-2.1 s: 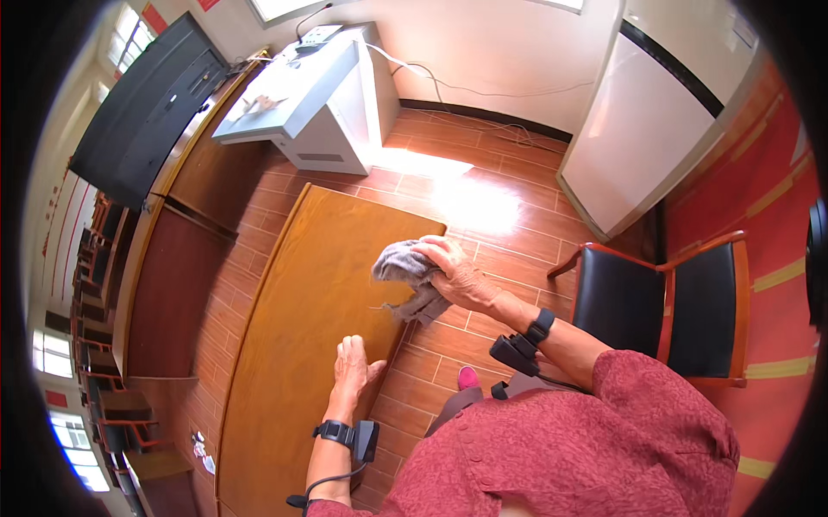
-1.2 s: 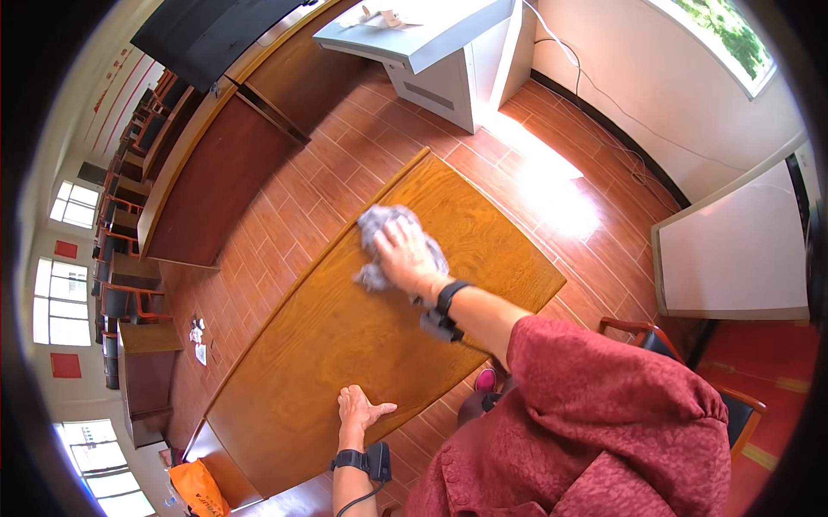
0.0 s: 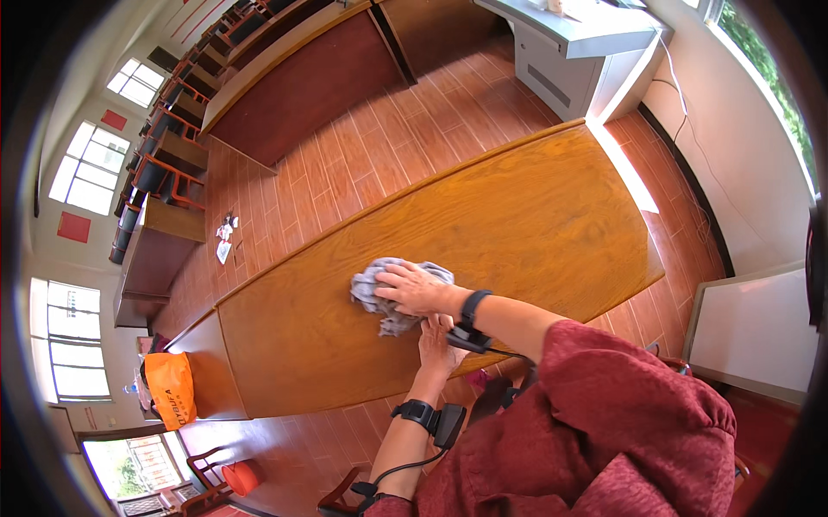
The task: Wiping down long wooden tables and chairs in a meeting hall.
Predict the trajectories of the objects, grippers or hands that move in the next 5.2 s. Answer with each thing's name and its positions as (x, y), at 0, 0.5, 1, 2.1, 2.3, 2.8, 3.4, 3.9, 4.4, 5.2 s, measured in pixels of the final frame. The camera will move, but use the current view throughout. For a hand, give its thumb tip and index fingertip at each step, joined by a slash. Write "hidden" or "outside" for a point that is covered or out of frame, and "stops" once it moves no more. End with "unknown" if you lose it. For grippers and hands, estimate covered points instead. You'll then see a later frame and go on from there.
gray cleaning cloth: (391, 290) (521, 191) (344, 353) (435, 340) (543, 278) (641, 248) (665, 288) (597, 172) (534, 161) (328, 247)
left hand: (472, 339)/(449, 318) (382, 471)/(374, 471) (426, 514)/(420, 513) (381, 467)/(377, 463) (373, 429)/(368, 425) (366, 426)/(358, 422) (340, 413)/(327, 413) (358, 394)/(335, 386) (362, 396)/(338, 388) (365, 489)/(362, 488)
right hand: (400, 308)/(378, 293) (508, 195)/(517, 176) (348, 370)/(329, 362) (445, 356)/(426, 344) (560, 290)/(553, 277) (645, 244)/(661, 243) (672, 270)/(670, 262) (590, 176)/(615, 159) (503, 164)/(522, 148) (320, 266)/(316, 252)

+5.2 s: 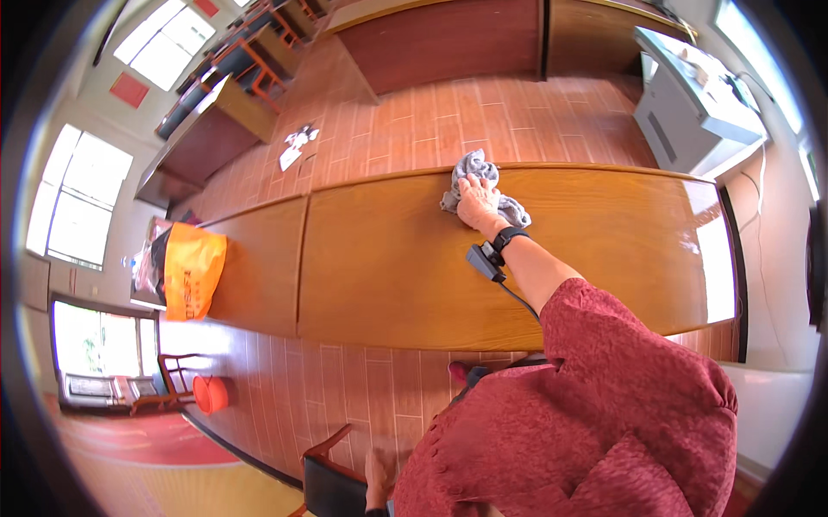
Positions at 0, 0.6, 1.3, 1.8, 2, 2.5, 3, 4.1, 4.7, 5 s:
gray cleaning cloth: (479, 185) (360, 198) (354, 316) (550, 318) (397, 313) (443, 267) (564, 255) (524, 317) (529, 334) (563, 329)
left hand: (391, 452)/(385, 450) (385, 480)/(382, 479) (312, 381)/(309, 379) (320, 326)/(312, 315) (314, 327)/(305, 318) (306, 333)/(297, 319) (304, 321)/(304, 313) (302, 310)/(301, 308) (337, 311)/(323, 296) (344, 318)/(324, 310)
right hand: (463, 200)/(461, 185) (351, 212)/(347, 201) (374, 340)/(354, 334) (531, 334)/(541, 322) (396, 347)/(389, 334) (452, 284)/(449, 277) (555, 251)/(569, 244) (514, 349)/(531, 326) (534, 324)/(534, 320) (581, 321)/(584, 316)

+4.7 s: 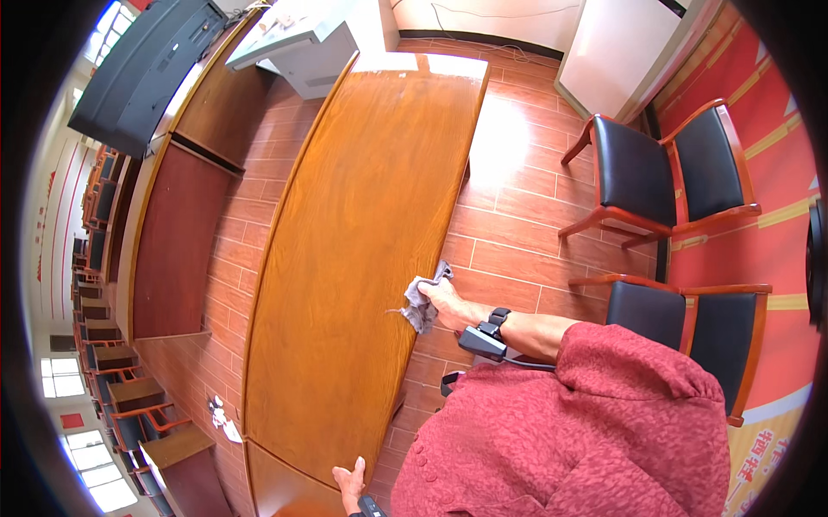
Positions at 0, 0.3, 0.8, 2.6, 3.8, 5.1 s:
gray cleaning cloth: (424, 297) (430, 261) (467, 142) (467, 154) (410, 310) (379, 440)
left hand: (360, 460)/(346, 466) (366, 458)/(354, 471) (371, 371)/(335, 364) (417, 143)/(380, 140) (381, 225)/(368, 194) (347, 422)/(312, 394)
right hand: (416, 290)/(413, 288) (426, 240)/(425, 235) (458, 151)/(462, 149) (468, 159)/(470, 158) (405, 330)/(400, 315) (351, 427)/(343, 422)

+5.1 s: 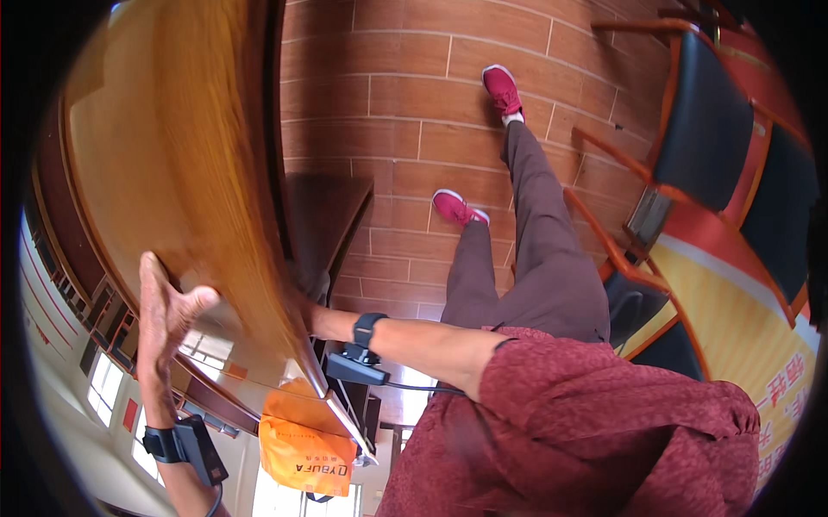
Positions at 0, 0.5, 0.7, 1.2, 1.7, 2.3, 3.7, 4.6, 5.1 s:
gray cleaning cloth: (318, 287) (374, 261) (428, 237) (419, 242) (294, 219) (304, 188) (317, 188) (337, 231) (356, 209)
left hand: (219, 298)/(172, 262) (202, 281)/(153, 274) (282, 285)/(247, 283) (404, 251)/(410, 226) (326, 227)/(306, 220) (330, 191)/(313, 188) (336, 200)/(333, 194) (341, 239)/(338, 232) (354, 222)/(357, 215)
right hand: (265, 282)/(254, 275) (376, 284)/(369, 265) (427, 254)/(421, 237) (463, 257)/(454, 250) (453, 266)/(446, 266) (464, 243)/(457, 242) (472, 225)/(466, 225) (481, 222)/(475, 220) (484, 222)/(478, 221)

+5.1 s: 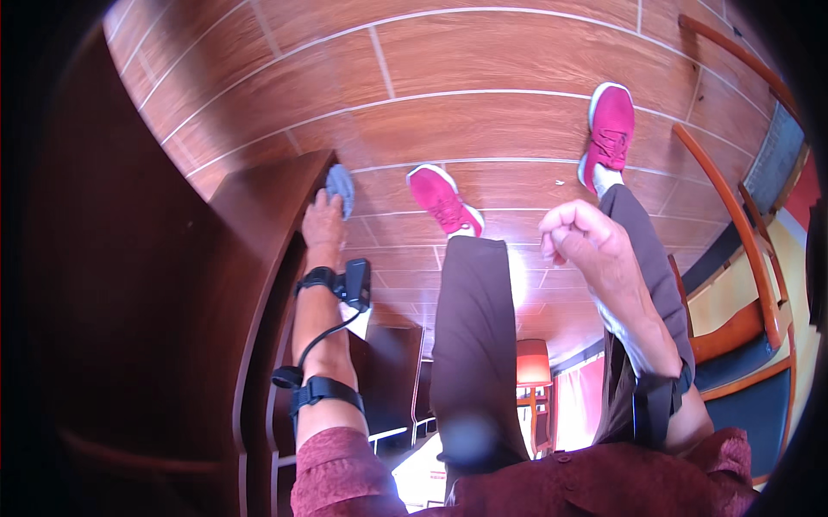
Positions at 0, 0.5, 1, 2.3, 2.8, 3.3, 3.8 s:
gray cleaning cloth: (339, 189) (231, 284) (235, 362) outside (197, 487) (340, 515) (186, 483)
left hand: (334, 216)/(336, 203) (255, 330)/(250, 321) (263, 436)/(227, 428) (338, 504)/(320, 497) (378, 464)/(369, 455) (389, 451)/(377, 447) (382, 459)/(371, 450)
right hand: (560, 235)/(546, 232) (585, 277)/(574, 275) (687, 419)/(676, 413) outside (232, 474)/(218, 473) (372, 504)/(370, 504) (191, 470)/(171, 454)

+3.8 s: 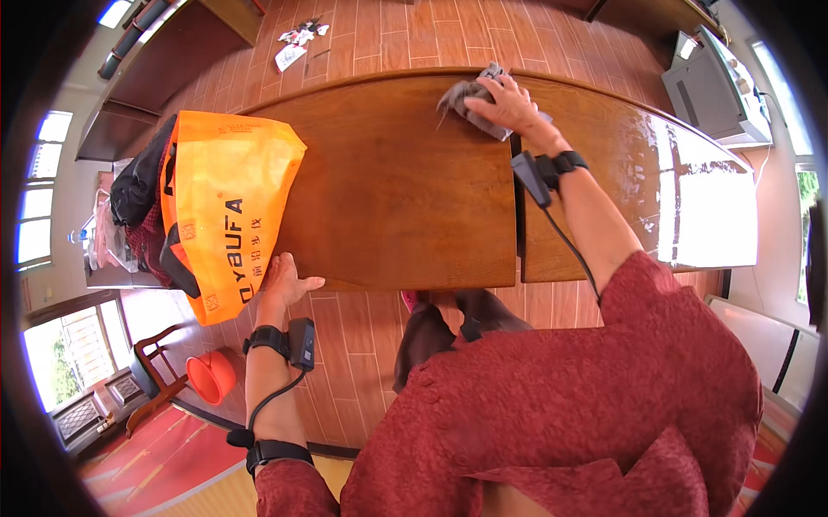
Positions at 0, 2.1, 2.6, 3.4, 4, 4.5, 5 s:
gray cleaning cloth: (480, 102) (229, 248) stops
orange tote bag with black handles: (233, 209) (181, 228) (213, 223) (160, 235) stops
red-orange plastic bag: hidden (169, 216) (158, 240) (169, 253) (186, 246) (236, 222) (230, 227)
left hand: (320, 284)/(290, 262) (186, 263)/(177, 246) (157, 269)/(160, 260) (189, 384)/(189, 378) (192, 386)/(196, 369) (187, 212)/(186, 208) (177, 221)/(182, 222)
right hand: (465, 106)/(475, 85) (229, 219)/(209, 212) (297, 228)/(307, 222) (211, 209)/(219, 201) (232, 213)/(234, 209) (237, 212)/(232, 209) (243, 217)/(233, 213)

